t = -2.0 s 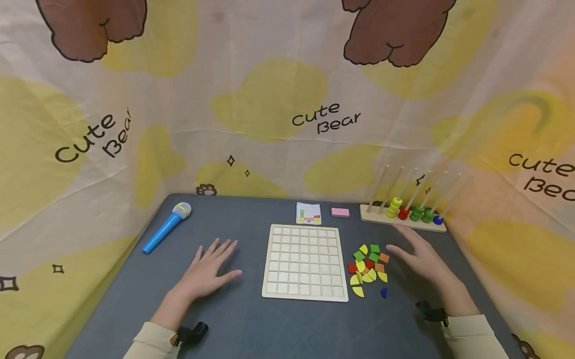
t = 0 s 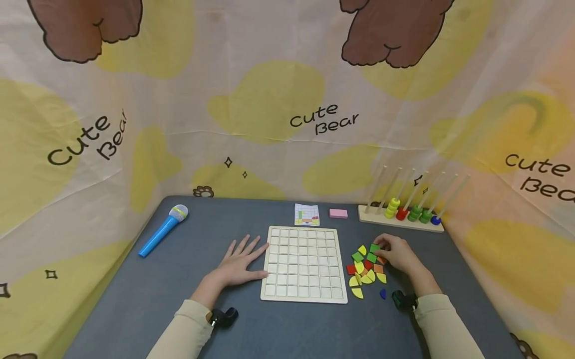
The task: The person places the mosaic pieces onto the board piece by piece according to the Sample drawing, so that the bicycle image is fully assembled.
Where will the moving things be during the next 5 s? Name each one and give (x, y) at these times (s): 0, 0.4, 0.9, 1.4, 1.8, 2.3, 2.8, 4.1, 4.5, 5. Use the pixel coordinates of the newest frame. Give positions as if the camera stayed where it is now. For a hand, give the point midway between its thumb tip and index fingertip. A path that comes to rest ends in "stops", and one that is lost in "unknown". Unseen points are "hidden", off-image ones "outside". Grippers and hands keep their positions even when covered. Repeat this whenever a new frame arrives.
green square tile: (375, 248) (370, 241) (350, 238) (334, 237) (323, 237) (311, 240) (300, 242) (282, 248) stops
right hand: (371, 249) (368, 242) (349, 237) (332, 236) (321, 236) (307, 239) (296, 242) (279, 247) stops

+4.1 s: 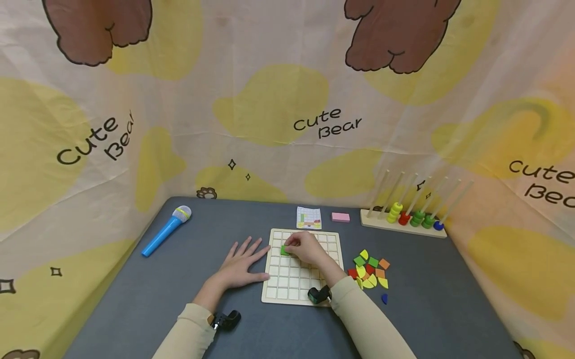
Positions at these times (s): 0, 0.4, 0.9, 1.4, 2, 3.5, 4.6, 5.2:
right hand: (281, 249) (281, 250) (279, 251) (286, 243) (308, 245) (352, 253) (355, 261) (358, 264)

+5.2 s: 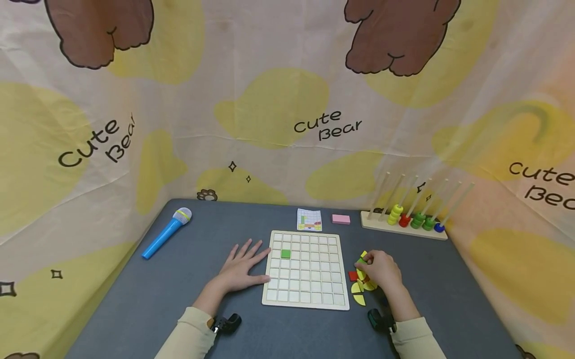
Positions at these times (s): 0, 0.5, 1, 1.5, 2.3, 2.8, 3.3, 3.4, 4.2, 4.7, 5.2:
green square tile: (359, 262) (358, 261) (353, 256) (345, 251) (317, 251) (307, 253) (298, 253) (296, 253) (284, 259) stops
right hand: (358, 265) (357, 264) (350, 257) (339, 252) (314, 250) (304, 252) (296, 252) (293, 252) (281, 255) (280, 257) (282, 259)

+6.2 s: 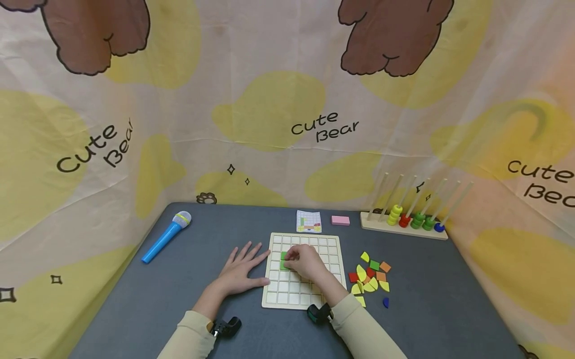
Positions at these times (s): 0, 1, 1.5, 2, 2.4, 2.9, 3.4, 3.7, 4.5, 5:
yellow quarter-circle tile: (366, 257) (366, 257) (366, 257) (366, 257) (366, 257) (366, 257) (365, 258) (364, 256) (359, 257) (348, 252)
right hand: (281, 264) (303, 256) (316, 253) (330, 251) (340, 250) (356, 250) (363, 255) (364, 258) (358, 257) (345, 251)

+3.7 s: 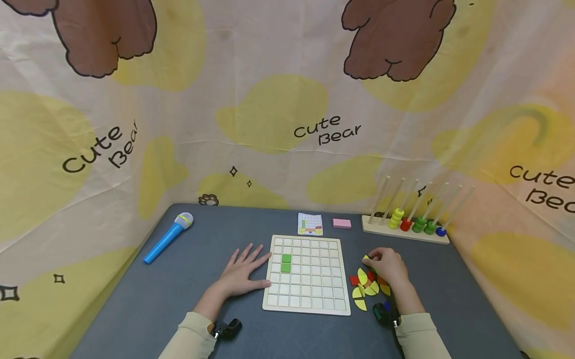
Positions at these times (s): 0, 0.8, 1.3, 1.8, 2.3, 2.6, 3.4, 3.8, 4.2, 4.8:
yellow quarter-circle tile: (366, 259) (361, 260) (350, 255) (336, 254) (322, 253) (315, 252) (304, 255) (297, 257) stops
right hand: (365, 261) (359, 260) (347, 254) (335, 254) (321, 253) (313, 252) (300, 254) (294, 255) stops

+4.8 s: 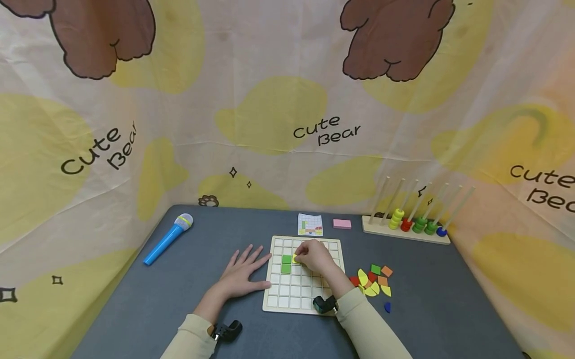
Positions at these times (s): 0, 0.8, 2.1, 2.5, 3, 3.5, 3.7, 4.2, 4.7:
right hand: (291, 259) (294, 255) (328, 256) (339, 257) (352, 258) (365, 261) (369, 264) (374, 271) (374, 271)

